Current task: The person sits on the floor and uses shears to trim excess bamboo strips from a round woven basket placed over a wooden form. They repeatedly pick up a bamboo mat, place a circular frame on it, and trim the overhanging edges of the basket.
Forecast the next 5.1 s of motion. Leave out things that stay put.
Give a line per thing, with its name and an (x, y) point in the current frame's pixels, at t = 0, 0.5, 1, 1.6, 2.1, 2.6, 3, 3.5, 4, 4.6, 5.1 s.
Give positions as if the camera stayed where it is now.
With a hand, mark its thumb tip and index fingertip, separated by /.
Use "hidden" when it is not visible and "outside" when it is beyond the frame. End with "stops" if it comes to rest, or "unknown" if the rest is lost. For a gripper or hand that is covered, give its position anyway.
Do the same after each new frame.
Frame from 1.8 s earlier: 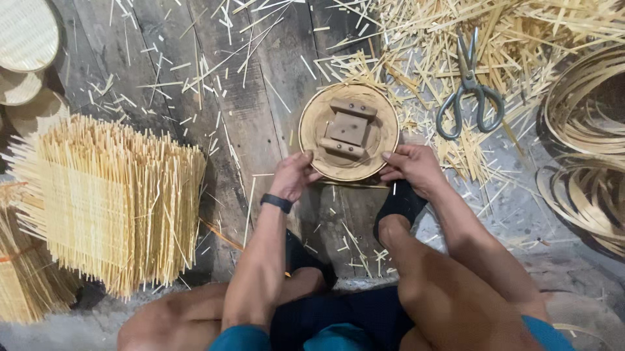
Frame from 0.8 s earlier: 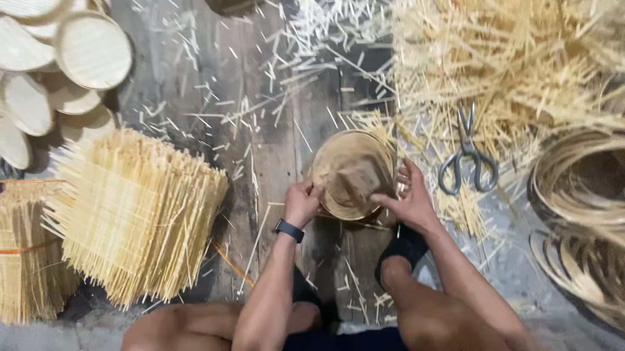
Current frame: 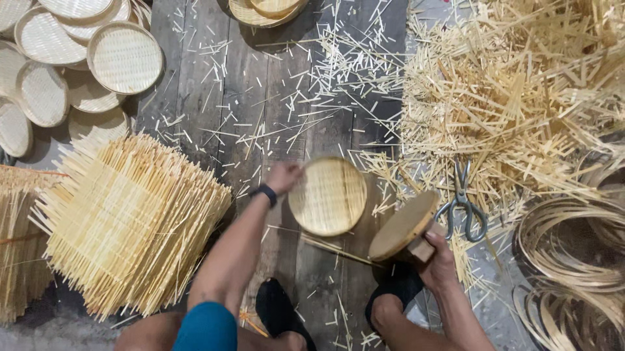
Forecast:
round wooden form with handle: (404, 226) (399, 233) (353, 216) (353, 216) (353, 216) hidden hidden hidden hidden hidden hidden
round woven bamboo basket: (328, 196) (290, 23) (290, 23) (290, 23) (290, 23) (290, 23) (290, 23) (290, 23) (290, 23) (290, 23) hidden
woven bamboo mat (basket body): (109, 224) (109, 224) (109, 224) (125, 211) (246, 166) (364, 217) (366, 218) (365, 232) stops
thin bamboo hoop: hidden hidden hidden hidden hidden hidden hidden hidden outside (415, 286) (359, 218)
left hand: (302, 169)/(301, 171) (343, 170)/(341, 164) (319, 204)/(313, 193) (151, 231)/(135, 223) (255, 194)/(255, 185) (320, 214)/(300, 195) (312, 211)/(307, 202) (290, 208)/(265, 194) (299, 207)/(290, 192) (312, 240)/(329, 258) (293, 197)/(304, 192)
right hand: (429, 235)/(415, 223) (425, 240)/(410, 228) (387, 222)/(383, 226) (393, 239)/(386, 243) (429, 233)/(408, 231) (401, 227)/(402, 218) (409, 230)/(418, 227) (557, 293)/(576, 289) (617, 307)/(621, 297) (530, 260)/(478, 267) (415, 225)/(418, 212)

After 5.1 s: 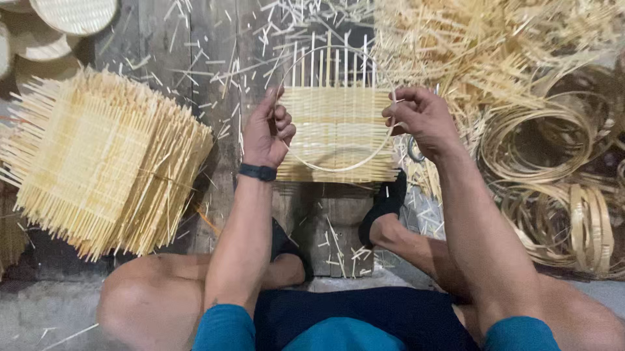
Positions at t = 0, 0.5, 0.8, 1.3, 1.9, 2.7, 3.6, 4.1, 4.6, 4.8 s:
woven bamboo mat (basket body): (337, 133) (337, 133) (337, 133) (337, 133) (337, 133) (341, 106) (333, 119) (336, 125) (334, 114) (370, 77)
thin bamboo hoop: (338, 109) (337, 131) (337, 130) (337, 128) (335, 128) (339, 119) (332, 131) (335, 134) (331, 119) (361, 83)
left hand: (271, 94)/(281, 92) (296, 133)/(291, 122) (295, 132)/(291, 125) (295, 130)/(290, 126) (294, 130)/(289, 127) (328, 83)/(328, 83) (328, 85)/(322, 87) (303, 108)/(303, 112) (311, 107)/(306, 91) (343, 118)/(350, 92)
right hand: (391, 105)/(392, 97) (378, 126)/(381, 118) (377, 127)/(380, 121) (380, 122)/(383, 116) (378, 122)/(382, 116) (314, 167)/(315, 132) (346, 69)/(344, 75) (314, 90)/(324, 93) (488, 134)/(497, 124) (482, 181)/(484, 176)

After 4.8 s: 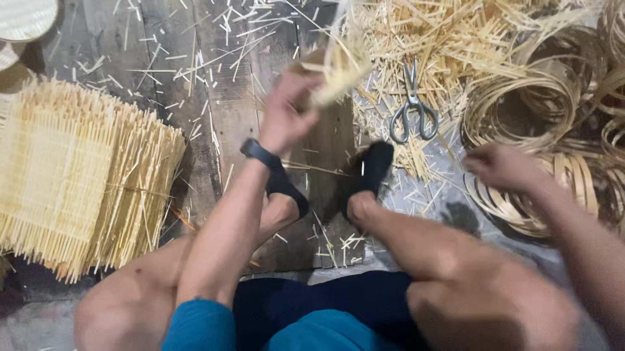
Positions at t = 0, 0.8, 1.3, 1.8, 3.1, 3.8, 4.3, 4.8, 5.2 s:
round wooden form with handle: hidden (313, 133) (324, 133) (328, 139) (323, 137) (318, 143) stops
woven bamboo mat (basket body): (332, 73) (313, 129) (324, 134) (327, 140) (321, 135) (319, 141) stops
thin bamboo hoop: (330, 76) (313, 133) (324, 134) (328, 140) (323, 137) (318, 143) stops
metal shears: (412, 101) (417, 126) (394, 157) (387, 127) (376, 121) (362, 120) (372, 125) (375, 126) (362, 126)
left hand: (315, 114)/(318, 87) (313, 168)/(322, 115) (334, 156)/(308, 111) (337, 165)/(323, 114) (331, 166)/(322, 114) (309, 166)/(337, 127) (333, 162)/(329, 130) (328, 174)/(337, 152) (323, 179)/(338, 155)
right hand: (465, 165)/(469, 159) (411, 155)/(421, 145) (386, 171)/(402, 158) (385, 146)/(404, 128) (380, 135)/(397, 121) (370, 127)/(383, 123) (378, 139)/(384, 138) (387, 138)/(390, 128) (374, 131)/(383, 131)

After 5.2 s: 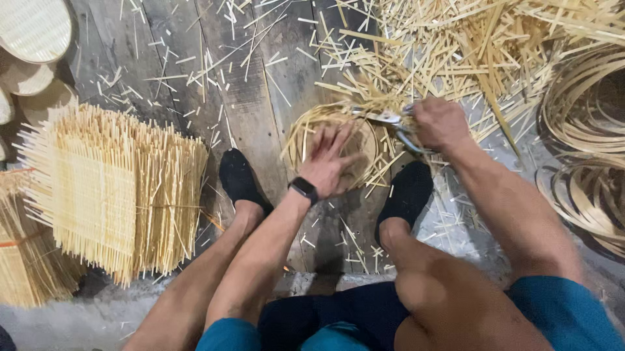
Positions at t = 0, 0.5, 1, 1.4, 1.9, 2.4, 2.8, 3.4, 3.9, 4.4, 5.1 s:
round wooden form with handle: (339, 148) (342, 142) (341, 144) (342, 144) (341, 151) (345, 151) (349, 159) (351, 165) (354, 160) (355, 140) (354, 140)
woven bamboo mat (basket body): (338, 148) (342, 141) (341, 144) (342, 144) (341, 151) (345, 150) (350, 158) (353, 164) (350, 162) (348, 143) (347, 145)
thin bamboo hoop: (339, 148) (342, 141) (341, 144) (342, 144) (341, 151) (345, 150) (350, 158) (353, 164) (350, 162) (348, 143) (347, 145)
metal shears: (393, 119) (399, 115) (403, 118) (402, 120) (402, 120) (403, 116) (483, 95) (467, 98) stops
left hand: (348, 184)/(363, 158) (354, 169)/(323, 122) (356, 158)/(313, 122) (366, 158)/(343, 125) (355, 181)/(361, 142) (350, 187)/(366, 147) (345, 124)/(336, 108) (353, 124)/(351, 118) (316, 152)/(313, 147) (325, 167)/(332, 167) (344, 176)/(342, 167)
right hand: (411, 121)/(422, 118) (423, 124)/(429, 116) (423, 122)/(433, 116) (411, 139)/(434, 123) (419, 126)/(434, 123) (415, 131)/(429, 125) (477, 129)/(501, 110) (383, 153)/(391, 149) (394, 150)/(397, 148) (392, 160)/(390, 164) (380, 166)/(378, 162)

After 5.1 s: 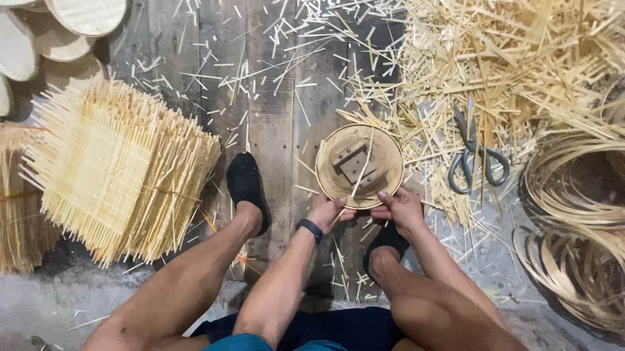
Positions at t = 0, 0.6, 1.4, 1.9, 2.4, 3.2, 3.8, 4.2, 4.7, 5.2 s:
round wooden form with handle: (359, 166) (388, 162) (388, 177) (442, 192) (407, 180) (338, 147) (338, 147) (338, 147) (338, 147) hidden
woven bamboo mat (basket body): (359, 166) (379, 184) (341, 153) (363, 158) outside stops
thin bamboo hoop: (359, 166) (379, 184) (341, 153) (363, 158) outside stops
square woven bamboo mat: (98, 174) (98, 174) (98, 174) (98, 174) (98, 174) (45, 185) (95, 171) (95, 156) (99, 160) (307, 131)
square woven bamboo mat: hidden hidden hidden hidden hidden hidden hidden (124, 143) (117, 139) (163, 141)
left hand: (345, 196)/(345, 189) (364, 186)/(361, 156) (292, 127)/(295, 128) (311, 159)/(309, 165) (376, 157)/(375, 170) (128, 193)/(96, 176) (133, 137)/(129, 133) (174, 170)/(128, 148) (128, 163)/(114, 139) (290, 177)/(298, 169)
right hand: (381, 193)/(380, 190) (384, 183)/(396, 164) (393, 207)/(391, 197) (451, 219)/(448, 205) (421, 200)/(417, 187) (433, 171)/(434, 171) (419, 176)/(416, 175) (417, 178)/(413, 178) (415, 179)/(412, 178) (435, 159)/(409, 160)

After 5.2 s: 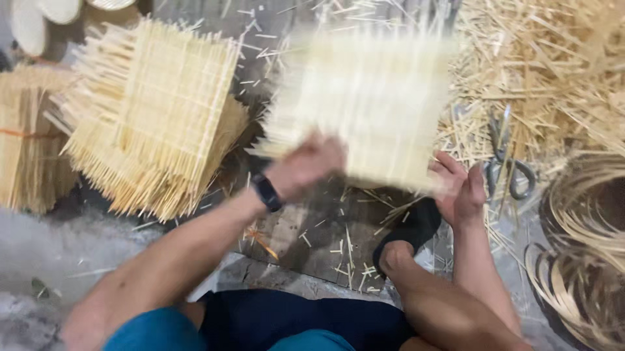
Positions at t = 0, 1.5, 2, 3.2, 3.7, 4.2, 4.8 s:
square woven bamboo mat: (361, 109) (388, 149) (390, 142) (389, 139) (386, 145) (380, 221) (380, 221)
thin bamboo hoop: hidden hidden hidden outside outside (521, 315) (435, 279)
left hand: (319, 160)/(327, 153) (357, 196)/(374, 156) (354, 187)/(376, 150) (366, 188)/(388, 143) (378, 188)/(388, 141) (466, 184)/(480, 201) (414, 128)/(407, 184)
right hand: (465, 164)/(436, 162) (478, 175)/(487, 170) outside outside outside (540, 230)/(577, 221) (406, 198)/(430, 191)

